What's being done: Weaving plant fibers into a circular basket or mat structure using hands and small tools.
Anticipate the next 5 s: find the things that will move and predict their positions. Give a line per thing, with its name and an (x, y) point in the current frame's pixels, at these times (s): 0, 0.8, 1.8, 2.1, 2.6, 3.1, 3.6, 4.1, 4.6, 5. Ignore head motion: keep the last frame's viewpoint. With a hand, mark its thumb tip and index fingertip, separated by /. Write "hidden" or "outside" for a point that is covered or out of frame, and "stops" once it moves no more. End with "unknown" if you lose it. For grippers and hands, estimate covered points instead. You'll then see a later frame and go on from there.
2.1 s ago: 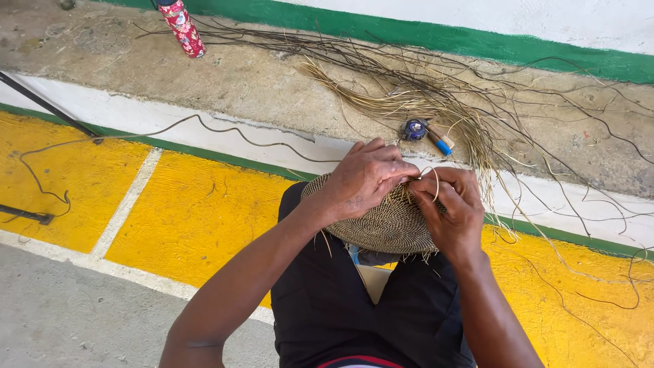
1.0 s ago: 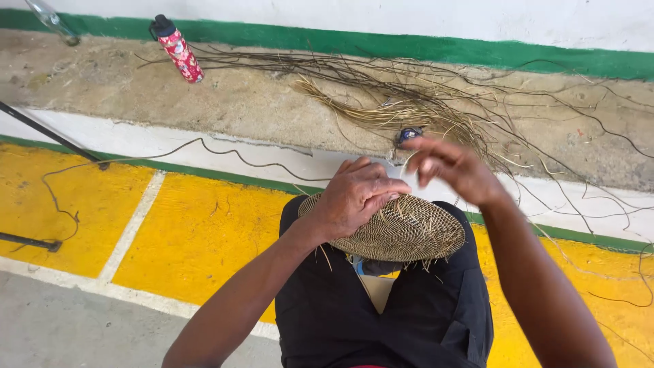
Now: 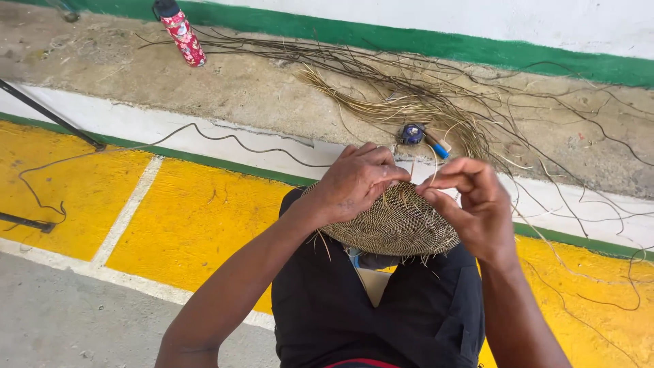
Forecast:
thin pale weaving strand: (434, 169) (420, 170) (403, 157) (406, 176) (414, 174) (420, 175) (422, 175) (409, 171) (394, 167) (415, 161)
long wavy dark vine: (193, 125) (193, 128) (195, 131) (194, 139) (192, 118) (192, 131) (196, 125) (190, 124) (186, 134) (187, 136)
left hand: (394, 185)/(408, 180) (391, 185)/(405, 181) (394, 198)/(401, 186) (397, 202)/(395, 198) (390, 187)/(403, 183) (388, 183)/(403, 178) (387, 183)/(405, 179) (387, 184)/(403, 177) (390, 194)/(411, 187) (387, 191)/(397, 172)
right hand: (431, 199)/(439, 180) (415, 191)/(423, 182) (439, 142)/(431, 144) (402, 156)/(419, 168) (439, 205)/(436, 193) (455, 169)/(449, 163) (414, 197)/(419, 188) (404, 192)/(412, 183) (407, 184)/(400, 179) (454, 124)/(449, 133)

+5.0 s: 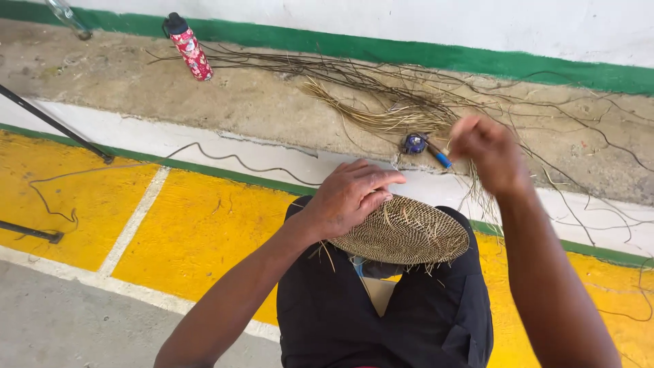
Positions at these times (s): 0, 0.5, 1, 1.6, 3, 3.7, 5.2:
round woven fiber basket: (391, 229) (384, 227) (377, 234) (383, 232) (381, 224) stops
thin pale weaving strand: (419, 167) (393, 184) (393, 184) (393, 184) (393, 184) (393, 184) (415, 187)
long wavy dark vine: (196, 143) (187, 143) (171, 175) (146, 246) (189, 177) (170, 195) (199, 180)
left hand: (391, 197)/(401, 178) (383, 199)/(361, 194) (370, 209)/(338, 210) (386, 212)/(360, 204) (390, 193)/(390, 186) (385, 200)/(385, 191) (385, 195)/(412, 188)
right hand: (457, 130)/(453, 139) (405, 206)/(411, 200) (409, 224)/(409, 213) (407, 223)/(408, 213) (405, 204)/(411, 201) (408, 206)/(413, 203) (429, 210)/(432, 195)

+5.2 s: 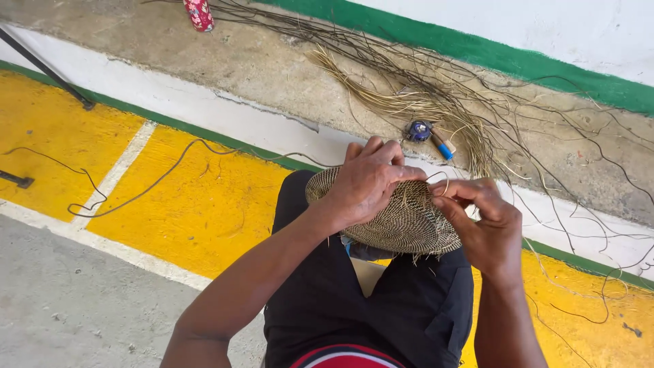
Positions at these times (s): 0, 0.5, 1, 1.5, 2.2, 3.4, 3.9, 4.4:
thin pale weaving strand: (441, 175) (442, 166) (442, 166) (431, 187) (415, 170) (432, 171) (423, 183) (417, 156)
long wavy dark vine: (197, 140) (185, 131) (184, 130) (189, 151) (193, 148) (183, 139) (183, 129) (190, 148)
left hand: (393, 180)/(424, 176) (395, 177)/(423, 173) (397, 177)/(422, 173) (397, 183)/(424, 177) (400, 183)/(411, 182) (399, 178)/(420, 176) stops
right hand: (439, 200)/(445, 186) (436, 185)/(444, 177) (428, 188)/(439, 180) (432, 190)/(435, 180) (430, 170)/(421, 165) (428, 191)/(433, 181) (426, 192)/(426, 179) (436, 151)/(430, 153)

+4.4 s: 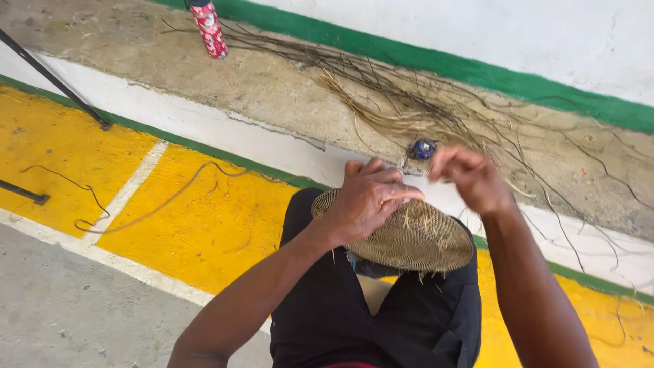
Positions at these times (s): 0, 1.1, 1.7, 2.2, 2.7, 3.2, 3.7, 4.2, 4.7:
thin pale weaving strand: (419, 176) (430, 168) (413, 201) (429, 192) (421, 196) (408, 179) (405, 175) (407, 187) (409, 177)
long wavy dark vine: (206, 164) (196, 145) (204, 147) (204, 157) (203, 153) (198, 158) (204, 165) stops
left hand: (407, 202)/(423, 196) (403, 200)/(413, 198) (400, 198)/(414, 195) (404, 200)/(417, 195) (404, 198)/(418, 194) (403, 207)/(418, 199) (403, 207)/(419, 201) (402, 203)/(401, 199) (392, 201)/(405, 195)
right hand: (436, 172)/(431, 173) (432, 177)/(429, 189) (424, 225)/(417, 215) (429, 207)/(433, 198) (418, 206)/(422, 199) (417, 193)/(410, 188) (416, 191)/(409, 187) (407, 175)/(417, 187) (416, 178)/(413, 183)

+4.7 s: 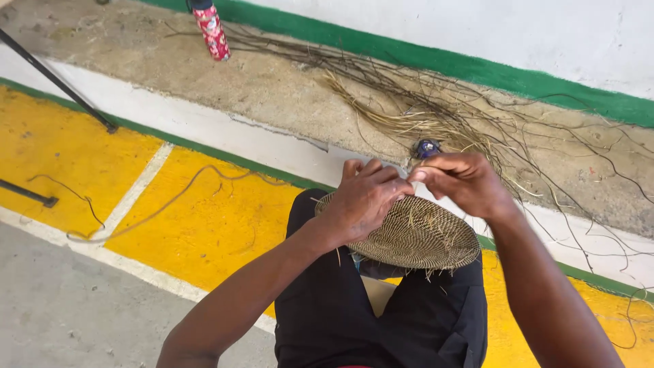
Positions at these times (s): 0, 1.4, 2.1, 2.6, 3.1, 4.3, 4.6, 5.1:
round woven fiber basket: (399, 230) (394, 232) (399, 231) (405, 234) (399, 234) (391, 251) (386, 250) (393, 260)
thin pale weaving strand: (412, 176) (391, 184) (405, 171) (417, 190) (464, 271) stops
long wavy dark vine: (207, 167) (207, 162) (213, 164) (217, 159) (205, 174) (196, 324) (190, 300) (251, 283)
left hand: (395, 200)/(408, 195) (395, 199)/(410, 191) (397, 202)/(413, 196) (401, 205)/(406, 200) (376, 203)/(374, 196) (383, 270)/(368, 265) (375, 266)/(359, 276) (396, 276)/(377, 267)
right hand: (420, 177)/(417, 183) (406, 203)/(415, 196) (417, 178)/(407, 173) (414, 173)/(427, 187) (425, 224)/(425, 209) (414, 283)/(430, 274) (413, 289)/(423, 275) (436, 290)/(441, 279)

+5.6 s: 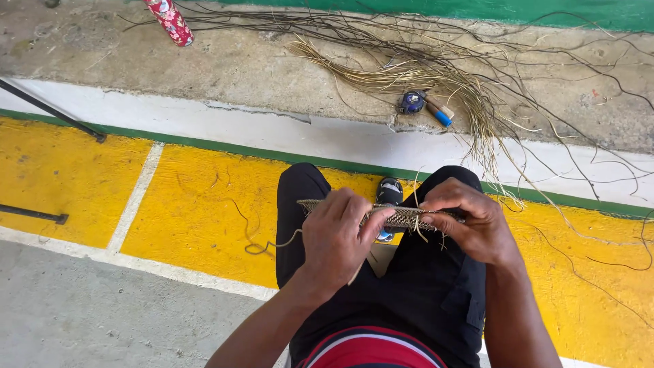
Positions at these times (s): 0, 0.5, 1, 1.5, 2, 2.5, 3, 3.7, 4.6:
round woven fiber basket: (386, 217) (383, 205) (383, 198) (384, 197) (383, 198) (383, 199) (382, 203) (386, 202) (386, 198)
thin pale weaving strand: (417, 204) (417, 204) (423, 152) (421, 174) (418, 173) (413, 176) (418, 176) (410, 176) (410, 165)
long wavy dark vine: (255, 248) (216, 278) (206, 283) (212, 282) (216, 270) (212, 270) (209, 272) (208, 270) (211, 264)
left hand: (394, 216)/(367, 215) (393, 191)/(386, 175) (396, 183)/(396, 178) (391, 184)/(420, 165) (394, 184)/(421, 162) (396, 183)/(418, 165) (396, 191)/(423, 176) (401, 182)/(402, 174) (397, 175)/(404, 166)
right hand: (425, 222)/(426, 211) (426, 199)/(424, 188) (422, 157)/(421, 168) (434, 192)/(426, 180) (420, 188)/(429, 179) (415, 187)/(427, 178) (424, 172)/(411, 164) (422, 176)/(410, 173) (420, 163)/(423, 165)

